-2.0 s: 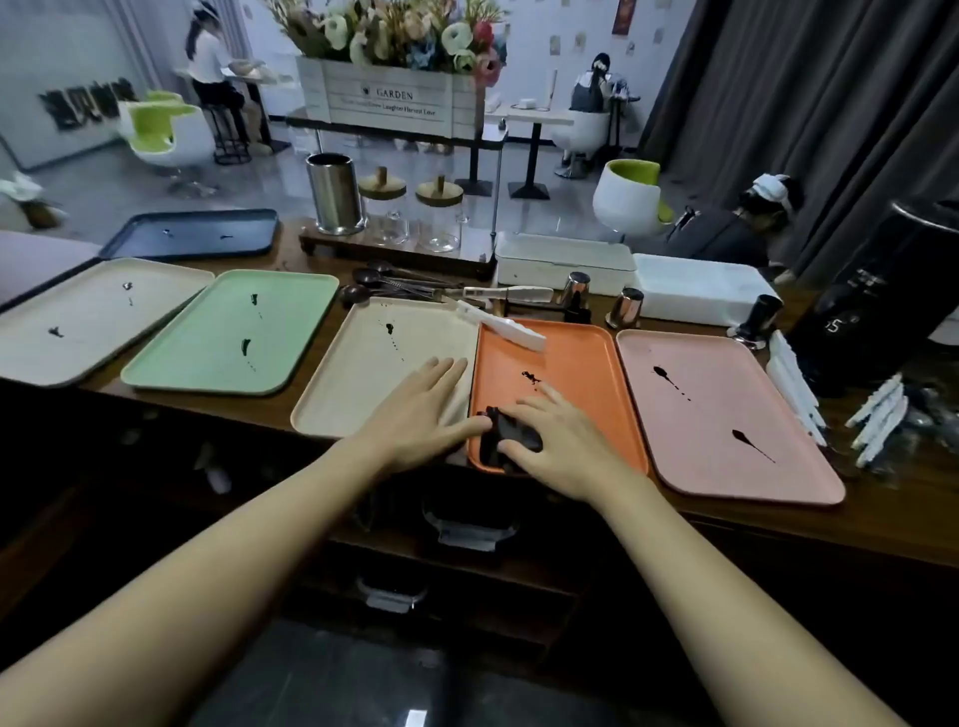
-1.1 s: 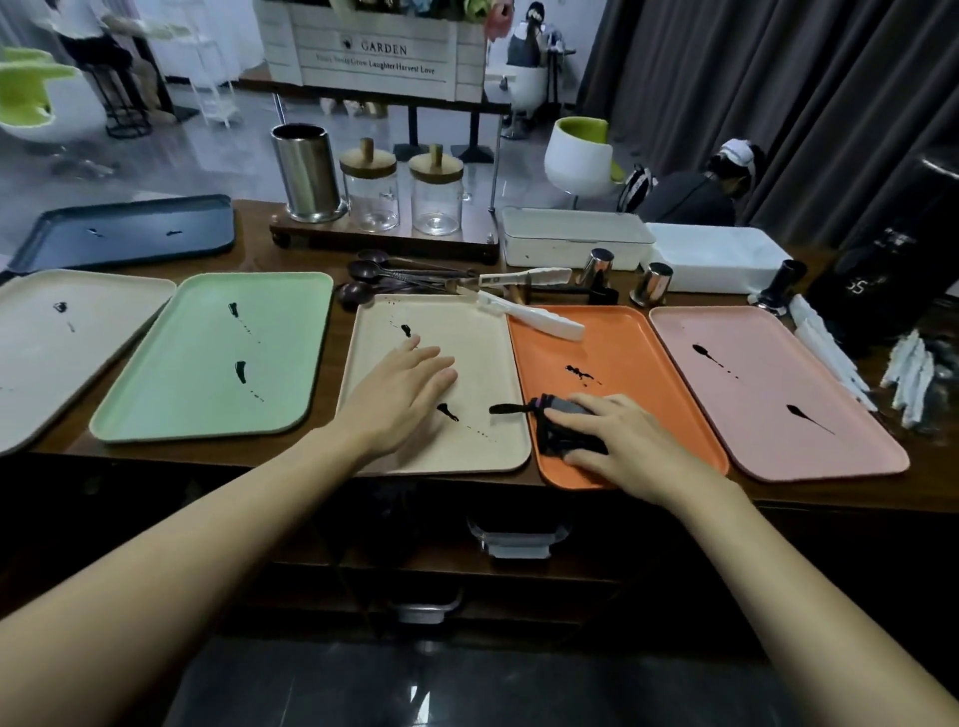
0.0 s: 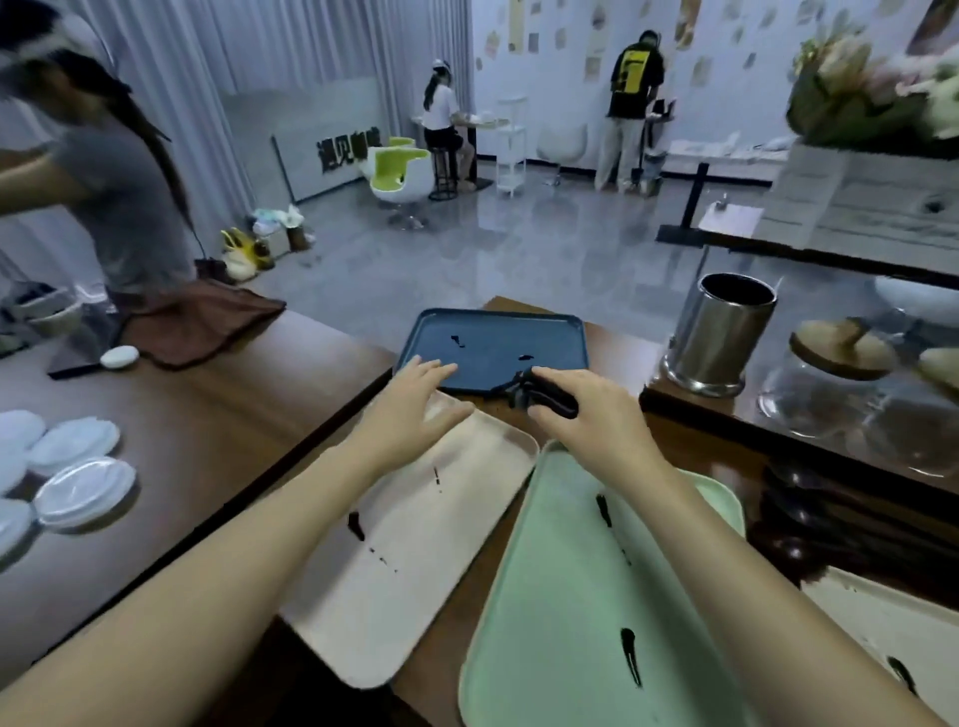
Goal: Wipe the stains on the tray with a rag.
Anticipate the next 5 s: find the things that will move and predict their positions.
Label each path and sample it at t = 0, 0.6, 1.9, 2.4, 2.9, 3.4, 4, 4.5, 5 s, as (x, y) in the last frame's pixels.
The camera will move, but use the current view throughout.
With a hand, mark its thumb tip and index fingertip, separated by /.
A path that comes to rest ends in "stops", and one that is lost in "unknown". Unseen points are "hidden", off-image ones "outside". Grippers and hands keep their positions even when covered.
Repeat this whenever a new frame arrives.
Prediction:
small dark rag with a hanging loop: (544, 393) (453, 357) (437, 351) (497, 326) (436, 320) (481, 354) (468, 352) (430, 358) (513, 362)
left hand: (472, 404)/(453, 363) (426, 365)/(412, 324) (432, 363)/(420, 322) (435, 367)/(421, 323) (437, 366)/(422, 322) (432, 381)/(423, 326) (434, 379)/(428, 327) (434, 377)/(424, 328) (434, 369)/(440, 338)
right hand: (534, 407)/(533, 366) (461, 368)/(460, 350) (443, 370)/(443, 344) (504, 341)/(506, 319) (439, 341)/(434, 320) (487, 366)/(484, 344) (473, 359)/(468, 345) (443, 364)/(427, 349) (518, 374)/(518, 352)

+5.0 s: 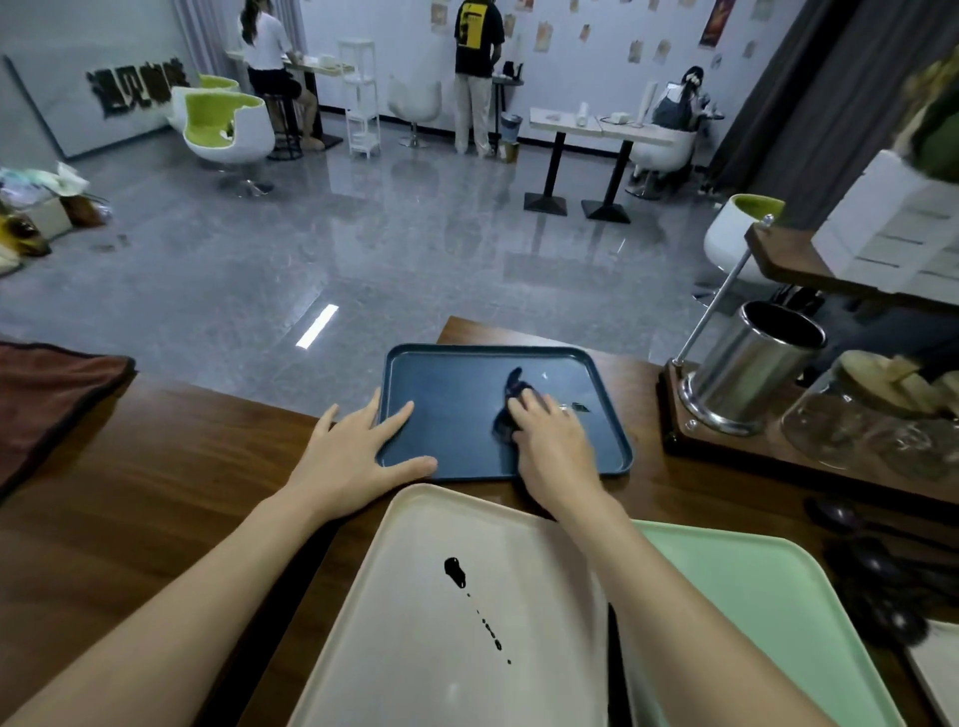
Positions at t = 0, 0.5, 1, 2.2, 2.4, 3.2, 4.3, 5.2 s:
small dark rag with a hanging loop: (512, 414) (544, 386) (555, 382) (399, 404) (403, 429) (436, 448) (437, 423) (507, 499)
left hand: (430, 453)/(410, 393) (417, 445)/(412, 401) (414, 447)/(410, 402) (434, 462)/(386, 378) (433, 470)/(389, 381) (432, 466)/(389, 381) (437, 462)/(403, 379) (406, 552)/(407, 482)
right hand: (524, 430)/(515, 399) (548, 403)/(543, 371) (565, 393)/(564, 367) (416, 410)/(388, 385) (426, 434)/(394, 412) (467, 457)/(428, 433) (455, 436)/(430, 408) (520, 513)/(489, 473)

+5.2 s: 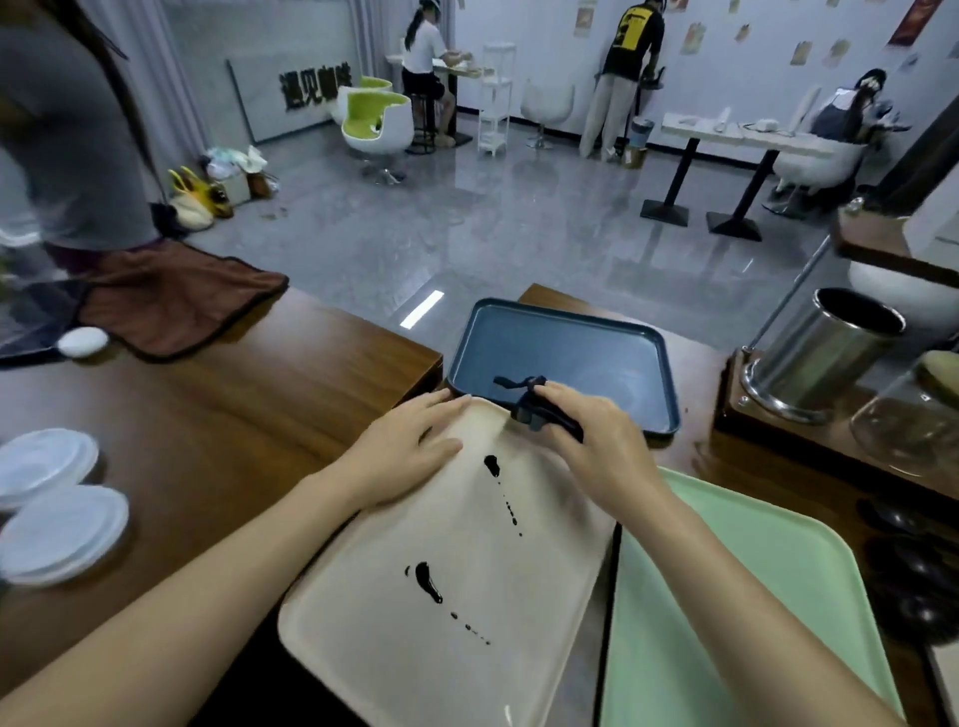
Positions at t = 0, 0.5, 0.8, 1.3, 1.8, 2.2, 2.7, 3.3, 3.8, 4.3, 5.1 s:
small dark rag with a hanging loop: (545, 411) (539, 476) (496, 446) (482, 518) (455, 456) (514, 468) (501, 489) (433, 487) (432, 518) (432, 547) (519, 506)
left hand: (457, 437)/(468, 386) (440, 475)/(447, 433) (436, 472)/(448, 432) (425, 454)/(448, 427) (418, 452)/(441, 415) (426, 452)/(445, 417) (424, 452)/(445, 417) (415, 451)/(439, 413) (417, 449)/(429, 407) (415, 449)/(431, 410) (324, 593)/(334, 528)
right hand: (554, 424)/(535, 387) (556, 492)/(548, 473) (507, 460)/(496, 428) (501, 553)/(469, 510) (468, 471)/(442, 438) (533, 487)/(510, 462) (521, 513)/(498, 476) (452, 508)/(428, 478) (445, 547)/(416, 513) (442, 586)/(424, 542) (534, 529)/(519, 501)

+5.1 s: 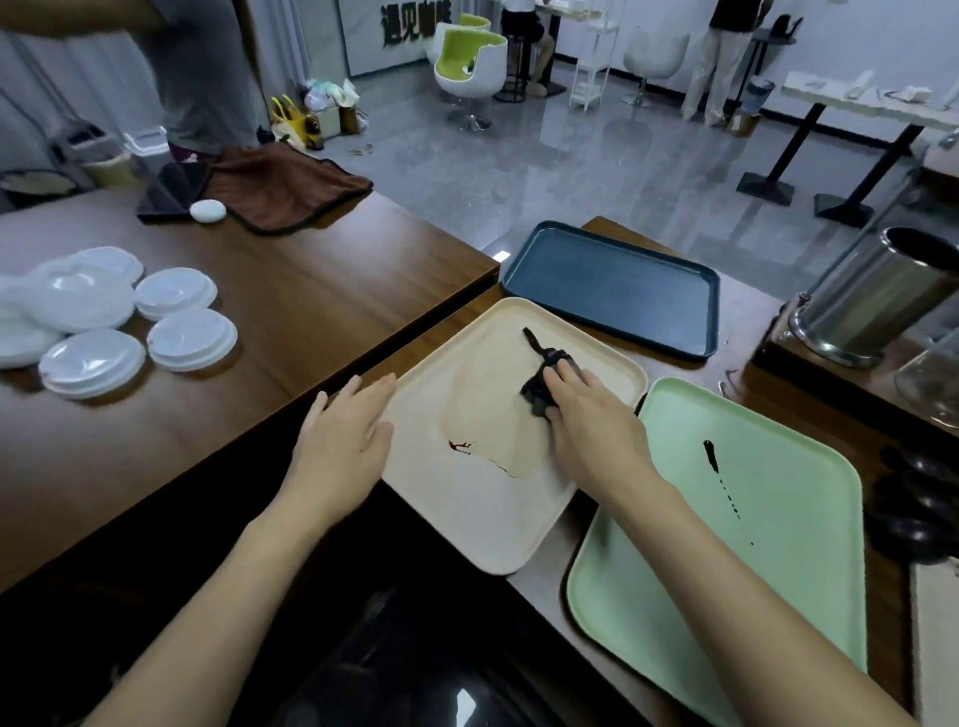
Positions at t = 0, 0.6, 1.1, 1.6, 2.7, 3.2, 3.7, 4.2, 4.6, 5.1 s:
small dark rag with a hanging loop: (547, 384) (471, 428) (437, 444) (491, 329) (424, 446) (387, 423) (476, 338) (510, 442) (519, 432) (576, 365)
left hand: (377, 414)/(391, 371) (369, 417)/(387, 375) (391, 429)/(388, 374) (393, 433)/(388, 377) (387, 434)/(383, 377) (411, 483)/(375, 383) (413, 477)/(370, 384) (411, 480)/(370, 384) (438, 441)/(403, 369) (404, 411)/(401, 365)
right hand: (556, 403)/(547, 381) (487, 453)/(467, 418) (448, 473)/(433, 436) (502, 336)/(491, 319) (431, 475)/(417, 435) (399, 449)/(384, 416) (483, 350)/(471, 328) (524, 460)/(503, 419) (527, 476)/(517, 427) (591, 381)/(579, 357)

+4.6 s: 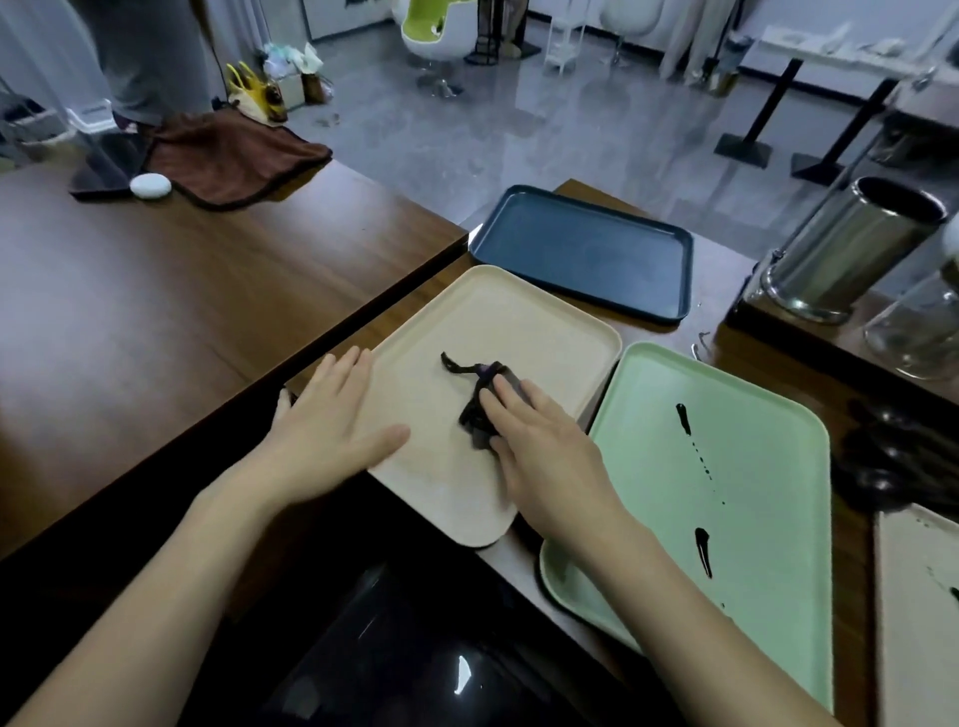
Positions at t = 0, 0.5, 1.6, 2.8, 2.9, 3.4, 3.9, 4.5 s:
small dark rag with a hanging loop: (489, 406) (546, 335) (494, 401) (488, 401) (493, 400) (482, 372) (391, 386) (370, 376)
left hand: (405, 420)/(366, 347) (368, 391)/(363, 344) (358, 370)/(361, 341) (371, 363)/(370, 340) (368, 363)/(369, 339) (359, 360)/(371, 339) (350, 357)/(353, 324) (351, 355)/(350, 319)
right hand: (499, 450)/(486, 401) (561, 350)/(548, 326) (514, 430)/(491, 389) (529, 394)/(517, 362) (540, 392)/(523, 350) (484, 391)/(492, 355) (403, 417)/(391, 373) (378, 406)/(357, 373)

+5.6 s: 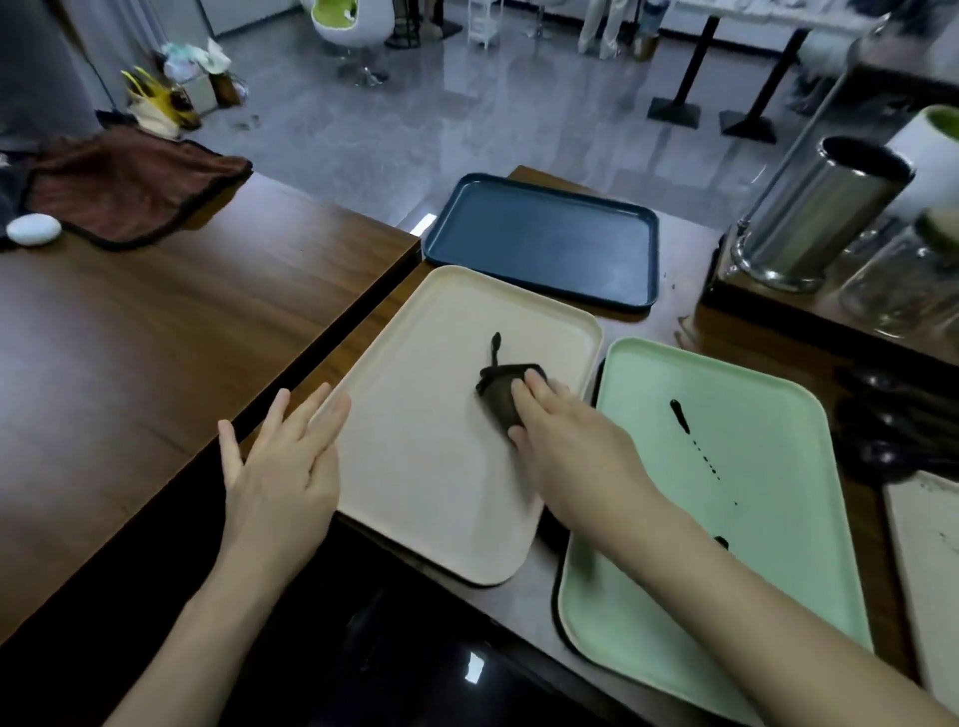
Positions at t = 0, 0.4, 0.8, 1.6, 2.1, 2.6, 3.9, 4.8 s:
small dark rag with a hanging loop: (509, 394) (487, 402) (527, 350) (474, 328) (461, 482) (480, 421) (687, 385) (744, 430)
left hand: (318, 434)/(346, 390) (317, 446)/(348, 401) (396, 396)/(388, 363) (359, 379)/(378, 359) (356, 377)/(375, 353) (382, 379)/(384, 356) (643, 476)/(615, 415) (582, 479)/(600, 448)
right hand: (521, 439)/(527, 399) (494, 459)/(505, 405) (532, 388)/(541, 355) (481, 354)/(481, 329) (476, 535)/(465, 479) (512, 461)/(484, 427) (706, 398)/(693, 372) (769, 443)/(747, 419)

